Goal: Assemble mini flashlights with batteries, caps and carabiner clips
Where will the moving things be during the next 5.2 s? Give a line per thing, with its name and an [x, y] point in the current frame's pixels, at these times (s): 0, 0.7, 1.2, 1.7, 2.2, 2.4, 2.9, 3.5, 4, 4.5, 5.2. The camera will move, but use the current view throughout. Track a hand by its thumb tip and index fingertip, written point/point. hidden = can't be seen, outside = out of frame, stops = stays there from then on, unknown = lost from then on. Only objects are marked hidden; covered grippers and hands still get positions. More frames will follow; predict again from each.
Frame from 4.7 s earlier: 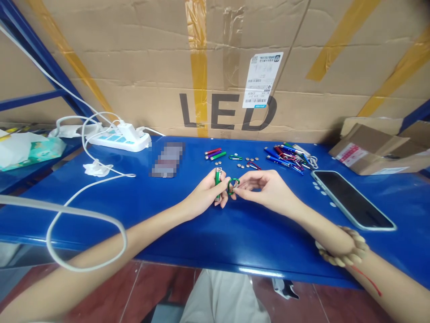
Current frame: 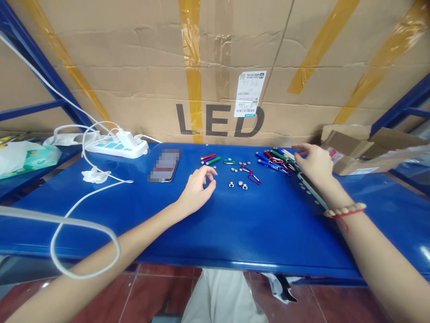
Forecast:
green mini flashlight: [213, 161] [213, 161] [210, 166] [190, 166] [193, 172] [194, 172] [208, 188] [205, 188] [205, 186] [207, 181] [210, 184]
silver button battery: [215, 167] [215, 167] [213, 168] [212, 169] [223, 179] [229, 182] [213, 182] [213, 185] [208, 184] hidden hidden
left hand: [213, 181]/[216, 177] [196, 172]/[200, 168] [208, 174]/[212, 162] [196, 166]/[197, 165] [207, 173]/[200, 175] [207, 174]/[201, 176] [223, 191]/[217, 191] [219, 192]/[214, 194] [222, 186]/[206, 192] [217, 187]/[211, 190] [217, 191]/[216, 191]
right hand: [294, 154]/[288, 148] [219, 160]/[216, 158] [217, 169]/[216, 165] [215, 170]/[214, 169] [223, 179]/[226, 180] [229, 182]/[233, 184] [223, 183]/[212, 184] [219, 189]/[215, 188] [228, 176]/[228, 176] [220, 186]/[214, 183] [218, 186]/[217, 185]

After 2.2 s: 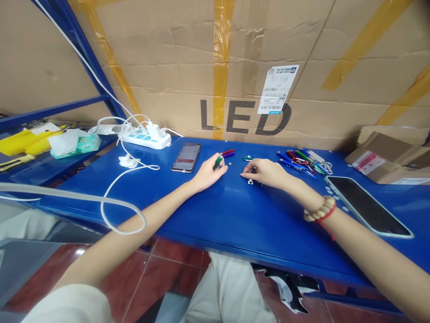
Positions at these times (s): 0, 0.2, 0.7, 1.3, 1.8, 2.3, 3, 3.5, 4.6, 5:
green mini flashlight: [218, 162] [219, 163] [232, 178] [230, 178] [231, 175] [232, 171] [233, 175] [228, 170] [232, 177] [232, 176]
silver button battery: [242, 175] [248, 178] [235, 175] [235, 177] [229, 176] hidden hidden hidden hidden hidden
silver button battery: hidden hidden hidden hidden hidden hidden hidden [253, 166] [237, 174] [236, 174]
left hand: [227, 166]/[221, 168] [228, 168]/[221, 169] [242, 185]/[237, 185] [239, 185]/[234, 187] [242, 180]/[227, 183] [237, 180]/[231, 182] [236, 184]/[235, 184] [235, 174]/[222, 176] [239, 186]/[231, 186] [237, 184]/[232, 185]
right hand: [241, 174]/[245, 176] [248, 178]/[251, 180] [245, 176]/[233, 176] [240, 181]/[236, 181] [250, 170]/[250, 170] [241, 179]/[236, 176] [239, 179]/[238, 178] [258, 168]/[257, 165] [240, 177]/[238, 177] [241, 180]/[235, 179]

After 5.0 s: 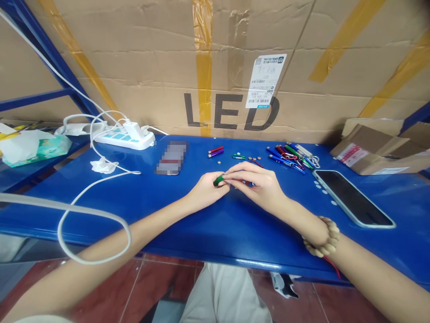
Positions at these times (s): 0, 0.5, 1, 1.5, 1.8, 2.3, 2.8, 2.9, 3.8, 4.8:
green mini flashlight: [219, 180] [219, 178] [218, 178] [219, 181] [220, 179] [222, 181] [225, 188] [226, 188] [240, 199] [222, 180]
silver flashlight end cap: [243, 184] [243, 184] [243, 184] [243, 184] [243, 184] [242, 178] [232, 177] [232, 182] [245, 197] [229, 174]
silver button battery: hidden hidden [242, 165] [225, 174] hidden hidden hidden hidden hidden hidden
left hand: [227, 186]/[221, 187] [228, 183]/[217, 184] [228, 184]/[217, 184] [228, 186]/[222, 186] [230, 185]/[221, 185] [232, 186]/[221, 187] [238, 194]/[226, 193] [238, 195]/[227, 194] [238, 203]/[234, 208] [231, 179]/[227, 182]
right hand: [230, 182]/[224, 181] [243, 167]/[238, 162] [243, 165]/[242, 166] [229, 181]/[225, 182] [239, 181]/[237, 171] [242, 179]/[239, 178] [234, 180]/[234, 176] [232, 182]/[233, 179] [247, 192]/[249, 200] [252, 163]/[251, 161]

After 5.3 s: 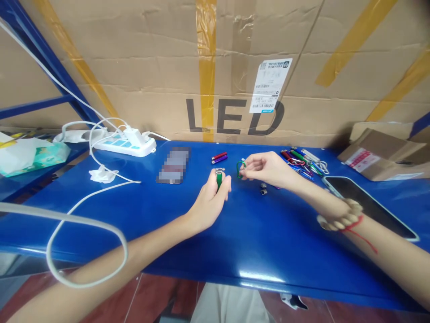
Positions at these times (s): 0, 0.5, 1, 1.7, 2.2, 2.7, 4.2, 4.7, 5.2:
green mini flashlight: [219, 179] [228, 190] [223, 186] [227, 190] [218, 182] [230, 188] [237, 208] [232, 197] [234, 200]
green carabiner clip: [241, 170] [246, 194] [248, 191] [240, 208] [241, 207] [249, 205] [251, 221] [245, 194] [246, 208]
silver flashlight end cap: [220, 170] [230, 180] [224, 175] [230, 179] [219, 171] [232, 178] [245, 202] [237, 189] [239, 192]
left hand: [230, 176]/[228, 187] [241, 194]/[231, 195] [240, 189]/[227, 190] [240, 196]/[232, 195] [231, 185]/[223, 185] [250, 189]/[234, 195] [250, 210]/[238, 214] [246, 197]/[233, 204] [244, 201]/[235, 204]
right hand: [240, 174]/[241, 173] [242, 200]/[237, 186] [248, 197]/[238, 178] [240, 209]/[238, 208] [242, 211]/[237, 209] [248, 203]/[246, 205] [244, 221]/[255, 235] [250, 203]/[241, 202] [247, 211]/[240, 209]

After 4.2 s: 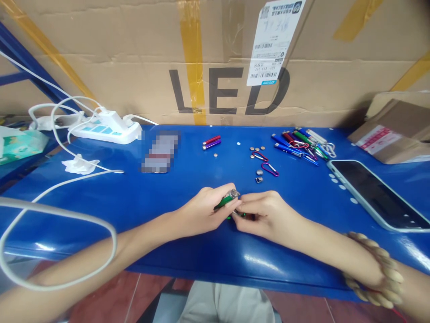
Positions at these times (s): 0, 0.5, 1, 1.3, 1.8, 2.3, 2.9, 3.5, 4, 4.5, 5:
green mini flashlight: [226, 200] [220, 188] [222, 191] [224, 192] [229, 198] [228, 195] [230, 191] [229, 186] [227, 187] [210, 167] [205, 164]
green carabiner clip: [241, 214] [234, 185] [235, 200] [233, 206] [232, 207] [232, 205] [240, 181] [245, 179] [239, 180] [241, 185] [233, 175]
silver flashlight end cap: [234, 194] [225, 179] [227, 182] [230, 185] [233, 197] [233, 193] [237, 190] [235, 185] [233, 185] [241, 158] [246, 140]
left hand: [241, 202]/[226, 207] [236, 187]/[221, 196] [234, 192]/[223, 196] [234, 194]/[226, 198] [228, 197]/[227, 206] [230, 197]/[231, 201] [234, 193]/[230, 199] [231, 188]/[230, 191] [230, 188]/[227, 191] [215, 163]/[214, 175] [214, 162]/[212, 168]
right hand: [234, 214]/[245, 229] [241, 195]/[231, 193] [237, 203]/[231, 200] [237, 209]/[234, 205] [235, 210]/[233, 206] [234, 207]/[234, 212] [244, 188]/[240, 186] [244, 183]/[236, 188] [240, 184]/[246, 203] [244, 184]/[234, 172] [252, 128]/[248, 119]

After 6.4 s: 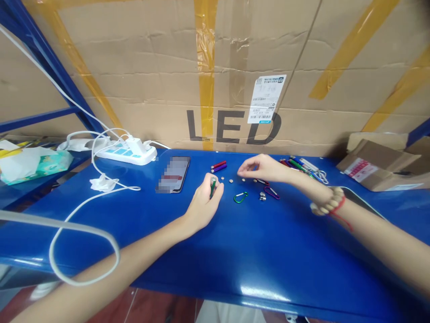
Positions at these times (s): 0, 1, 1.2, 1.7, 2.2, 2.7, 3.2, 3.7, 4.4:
green mini flashlight: [214, 187] [223, 203] [221, 194] [215, 175] [210, 192] [212, 190] [213, 197] [215, 193] [211, 195]
silver flashlight end cap: [240, 173] [237, 189] [245, 178] [238, 180] [231, 182] [223, 184] [219, 188] hidden hidden
left hand: [221, 183]/[216, 189] [236, 204]/[224, 211] [224, 188]/[223, 191] [214, 170]/[218, 180] [215, 182]/[210, 196] [215, 181]/[213, 193] [219, 186]/[215, 195] [218, 186]/[217, 197] [215, 183]/[209, 201]
right hand: [245, 163]/[243, 164] [240, 193]/[236, 190] [247, 181]/[244, 180] [243, 182]/[239, 180] [219, 203]/[215, 197] [223, 189]/[220, 189] [226, 190]/[219, 191] [222, 197]/[221, 188] [229, 187]/[225, 183]

